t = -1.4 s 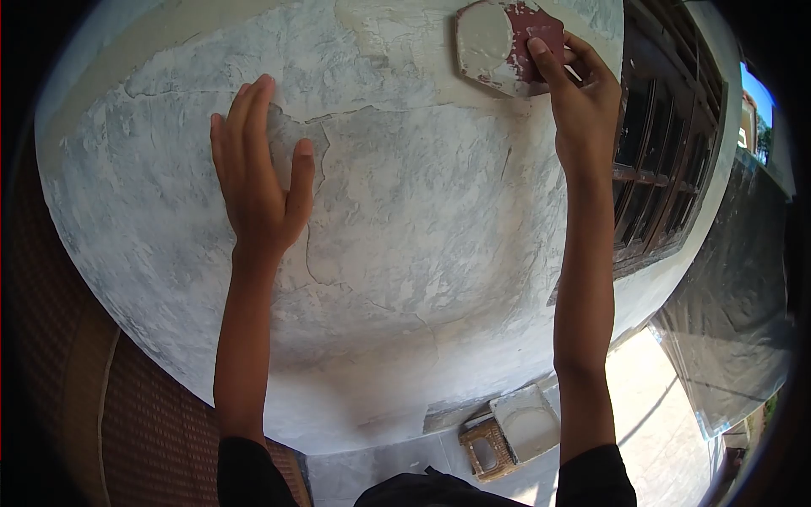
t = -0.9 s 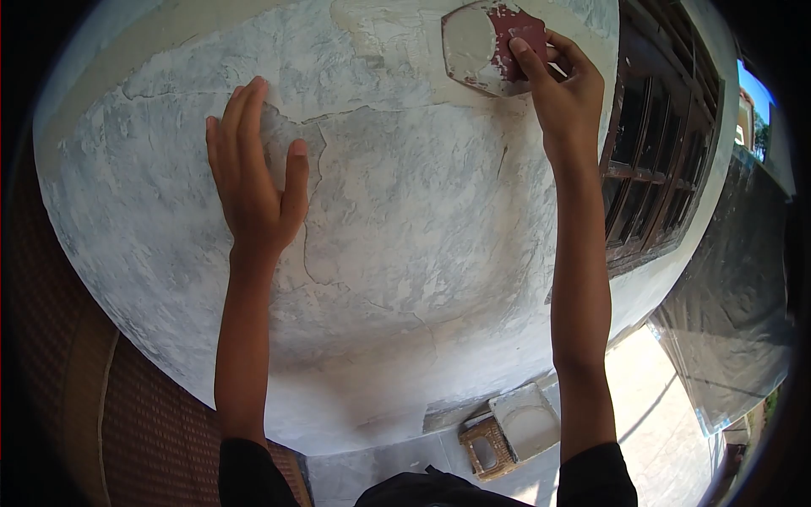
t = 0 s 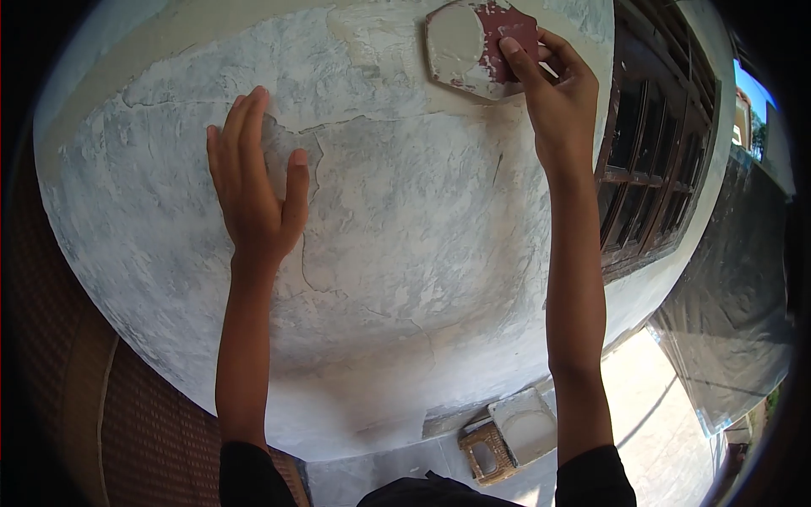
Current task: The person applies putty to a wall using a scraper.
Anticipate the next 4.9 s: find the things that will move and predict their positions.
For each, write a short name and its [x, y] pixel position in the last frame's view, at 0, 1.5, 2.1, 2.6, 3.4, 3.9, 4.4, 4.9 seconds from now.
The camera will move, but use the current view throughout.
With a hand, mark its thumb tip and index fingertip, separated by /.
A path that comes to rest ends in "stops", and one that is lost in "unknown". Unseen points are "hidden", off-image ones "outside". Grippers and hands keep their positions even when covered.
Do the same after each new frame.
red putty scraper: [480, 49] [573, 130] [484, 54] [538, 42] [472, 19] [533, 28] [567, 92] [636, 313]
right hand: [504, 44]/[522, 33] [590, 132]/[594, 125] [522, 29]/[527, 26] [563, 27]/[567, 26] outside [548, 7]/[551, 10] [587, 96]/[595, 86] [647, 316]/[651, 307]

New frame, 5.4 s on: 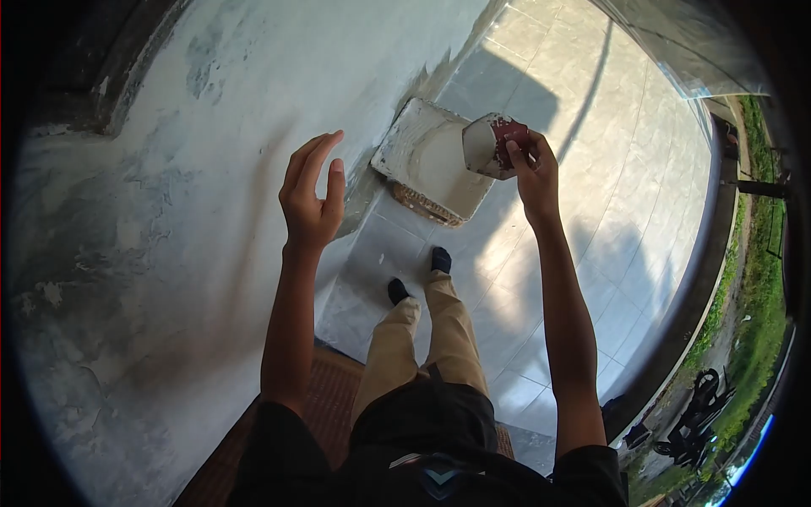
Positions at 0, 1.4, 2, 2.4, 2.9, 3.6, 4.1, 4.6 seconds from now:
red putty scraper: [494, 146] [417, 168] [415, 168] [415, 166] [414, 166] [417, 167] [426, 168] [429, 174]
left hand: [334, 162]/[338, 135] [389, 176]/[389, 164] unknown
right hand: [510, 140]/[513, 130] [422, 167]/[422, 161] [420, 167]/[419, 160] [420, 165]/[419, 157] [418, 164]/[418, 155] [420, 163]/[420, 156] [427, 161]/[428, 160] [431, 167]/[432, 162]

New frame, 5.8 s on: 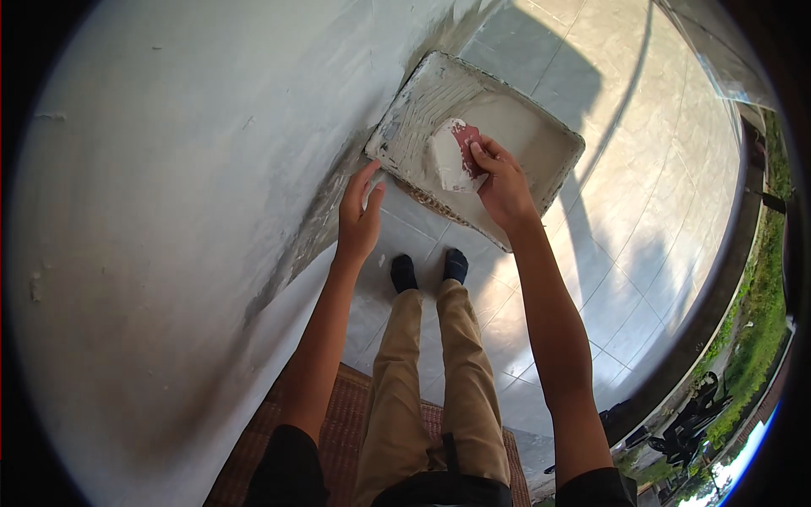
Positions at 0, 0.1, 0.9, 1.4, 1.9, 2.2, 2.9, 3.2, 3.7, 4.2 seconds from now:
red putty scraper: [457, 155] [481, 139] hidden hidden hidden hidden hidden hidden hidden hidden
left hand: [379, 184]/[378, 161] [356, 172]/[362, 142] unknown
right hand: [474, 143]/[462, 136] [502, 131]/[489, 121] unknown

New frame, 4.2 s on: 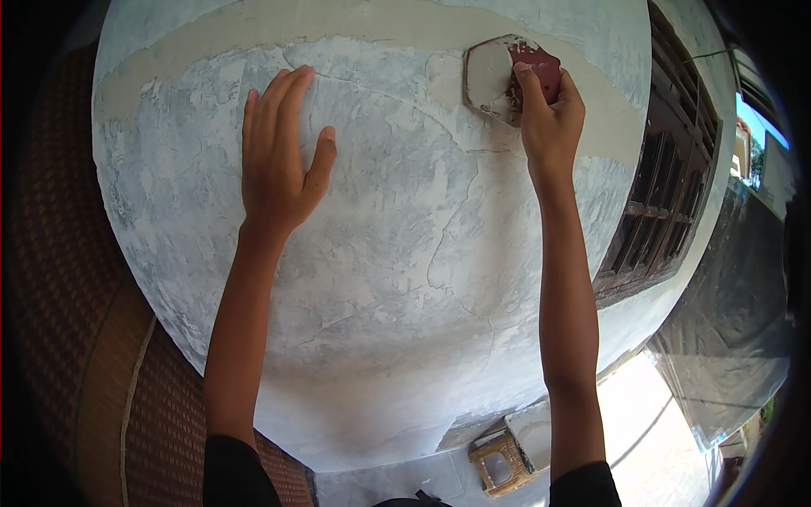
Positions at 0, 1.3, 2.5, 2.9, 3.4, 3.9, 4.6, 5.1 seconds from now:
red putty scraper: [511, 80] [493, 75] [503, 73] [525, 77] [502, 73] [524, 73] [529, 80] [533, 92]
right hand: [514, 65]/[514, 71] [508, 62]/[513, 66] [509, 58]/[512, 60] [530, 61]/[528, 65] [524, 61]/[523, 63] [532, 57]/[529, 60] [533, 66]/[530, 70] [544, 78]/[542, 81]

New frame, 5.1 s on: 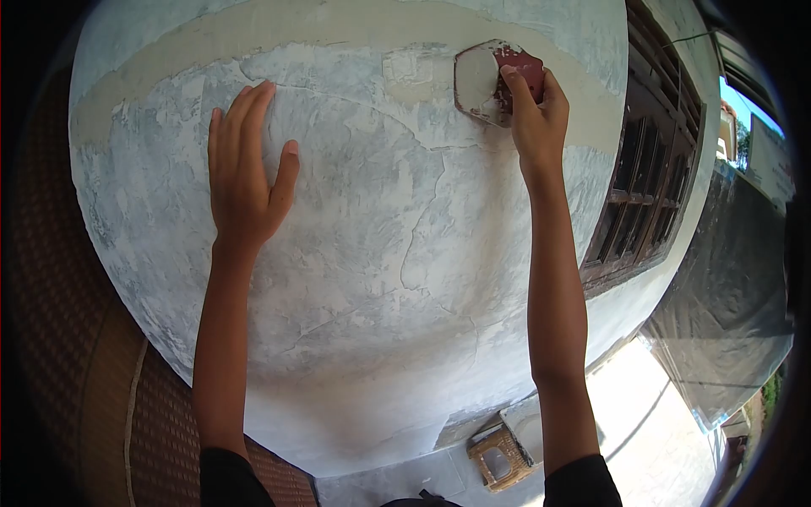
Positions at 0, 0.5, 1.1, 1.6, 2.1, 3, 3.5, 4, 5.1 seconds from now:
red putty scraper: [498, 82] [497, 76] [509, 76] [499, 78] [475, 55] [439, 20] [432, 29] [442, 19] [439, 23]
right hand: [509, 67]/[508, 71] [512, 64]/[509, 64] [517, 65]/[515, 64] [503, 64]/[503, 66] [477, 34]/[480, 33] outside [424, 11]/[417, 6] [438, 7]/outside [431, 3]/outside

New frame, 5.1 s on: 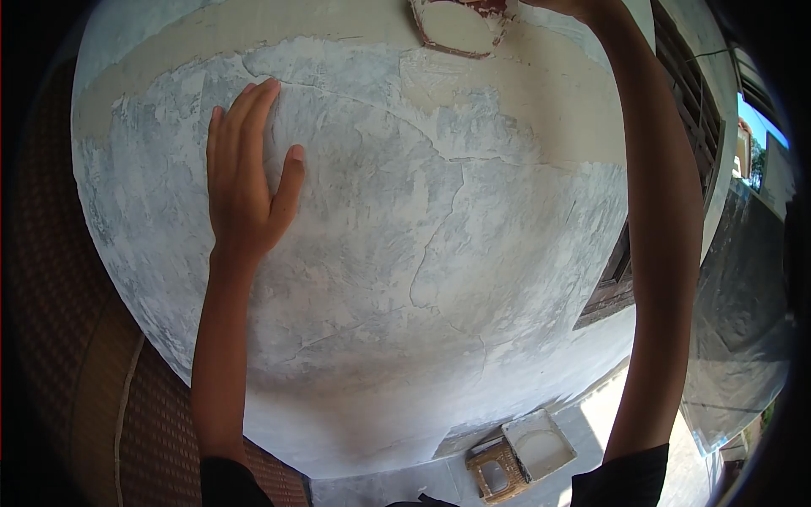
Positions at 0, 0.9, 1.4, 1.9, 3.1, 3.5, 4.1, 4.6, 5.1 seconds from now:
red putty scraper: [464, 22] [476, 21] [477, 22] [468, 27] hidden hidden [452, 36] [494, 31] [504, 32]
right hand: outside outside stops

